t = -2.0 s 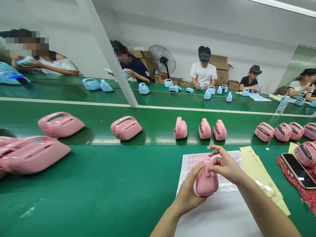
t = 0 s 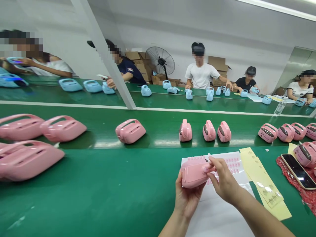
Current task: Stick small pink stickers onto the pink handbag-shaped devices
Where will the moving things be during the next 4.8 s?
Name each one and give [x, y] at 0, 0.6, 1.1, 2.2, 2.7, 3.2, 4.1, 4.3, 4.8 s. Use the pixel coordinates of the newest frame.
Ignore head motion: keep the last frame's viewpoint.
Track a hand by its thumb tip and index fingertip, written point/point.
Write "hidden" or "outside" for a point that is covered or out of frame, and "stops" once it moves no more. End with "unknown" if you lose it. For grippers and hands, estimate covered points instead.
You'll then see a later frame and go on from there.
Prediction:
pink handbag-shaped device: [195, 174] [196, 174] [200, 177] [251, 122] [261, 130] stops
pink handbag-shaped device: [224, 132] [224, 132] [224, 132] [224, 132] [236, 136] [203, 179] stops
left hand: [186, 171]/[194, 161] [186, 171]/[191, 163] [184, 185]/[184, 164] unknown
right hand: [211, 172]/[210, 157] [212, 171]/[210, 151] [217, 159]/[218, 151] [246, 123]/[250, 119] [243, 135]/[245, 128] [237, 171]/[236, 162] [255, 174]/[257, 177] [224, 173]/[228, 175] [208, 175]/[211, 176]

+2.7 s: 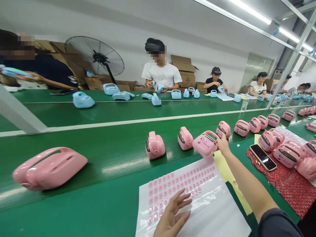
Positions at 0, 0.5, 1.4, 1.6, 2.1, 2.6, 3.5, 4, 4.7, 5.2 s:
pink handbag-shaped device: [205, 144] [172, 206] [171, 205] [174, 205] [172, 205] [168, 206] [157, 202] [119, 215] [138, 212] [139, 213]
left hand: [188, 208]/[183, 190] [154, 218]/[162, 194] [157, 203]/[163, 185] [161, 203]/[160, 186] [162, 201]/[156, 189] [155, 200]/[160, 189] [132, 200]/[145, 186] [84, 235]/[121, 196] [114, 222]/[140, 196] [120, 224]/[140, 201]
right hand: [216, 138]/[217, 130] [213, 179]/[212, 169] [230, 176]/[232, 178] [195, 192]/[201, 190] [177, 200]/[181, 199] [183, 193]/[185, 194] [237, 171]/[235, 164] [174, 179]/[163, 168] [154, 199]/[161, 181] [156, 198]/[160, 187]

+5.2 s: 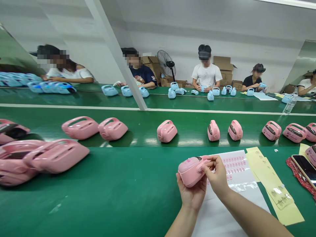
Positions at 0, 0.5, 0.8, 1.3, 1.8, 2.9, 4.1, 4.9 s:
pink handbag-shaped device: [193, 170] [193, 172] [193, 172] [181, 168] [211, 175] [217, 179] [214, 163] [215, 127]
pink handbag-shaped device: [236, 130] [236, 130] [236, 130] [236, 130] [236, 130] [236, 130] [236, 130] [246, 127]
left hand: [181, 173]/[193, 163] [183, 174]/[194, 163] [181, 174]/[195, 160] [168, 174]/[181, 158] [216, 191]/[205, 160] [222, 195]/[213, 164] [213, 179]/[204, 162] [217, 180]/[216, 178]
right hand: [203, 166]/[205, 159] [205, 167]/[202, 171] [205, 165]/[212, 150] [208, 158]/[201, 148] [218, 158]/[222, 139] [221, 169]/[222, 150] [219, 147]/[219, 142] [245, 124]/[247, 118]

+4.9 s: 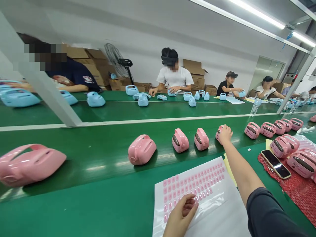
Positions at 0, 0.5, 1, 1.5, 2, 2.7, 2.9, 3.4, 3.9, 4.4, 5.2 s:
pink handbag-shaped device: [222, 134] [228, 166] [221, 174] [209, 189] [202, 208] hidden [189, 226] [209, 215] [220, 197] [172, 201] [120, 226]
left hand: [196, 202]/[196, 199] [205, 214]/[199, 187] unknown
right hand: [221, 131]/[222, 124] [230, 159]/[227, 153] [252, 178]/[250, 164] [256, 181]/[256, 171] [236, 174]/[236, 162] [198, 195]/[197, 175] [199, 193]/[197, 174] [206, 194]/[206, 178] [232, 187]/[234, 173] [238, 179]/[234, 167] [182, 178]/[168, 167]

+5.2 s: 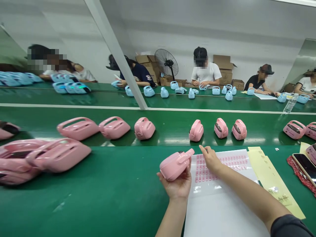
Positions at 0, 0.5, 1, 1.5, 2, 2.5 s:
pink handbag-shaped device: [176, 165] [183, 167] [184, 167] [182, 167] [178, 167] [210, 173]
left hand: [158, 173]/[176, 153] [168, 170]/[182, 157] [171, 170]/[184, 155] [168, 172]/[180, 157] [163, 173]/[178, 157] [214, 188]/[201, 155]
right hand: [207, 157]/[198, 146] [192, 162]/[198, 144] [195, 161]/[200, 144] [198, 156]/[206, 140] [204, 157]/[195, 148] [213, 160]/[213, 135]

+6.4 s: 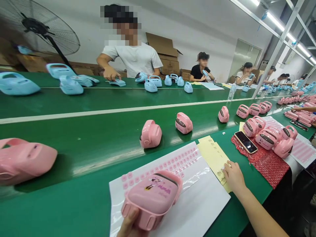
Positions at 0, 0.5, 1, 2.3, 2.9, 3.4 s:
pink handbag-shaped device: [177, 168] [145, 199] [153, 198] [149, 200] [130, 205] [157, 207]
right hand: [226, 169]/[223, 167] [223, 170]/[224, 171] [158, 193]/[162, 192] [164, 193]/[159, 202] [221, 167]/[221, 170] [224, 167]/[222, 162]

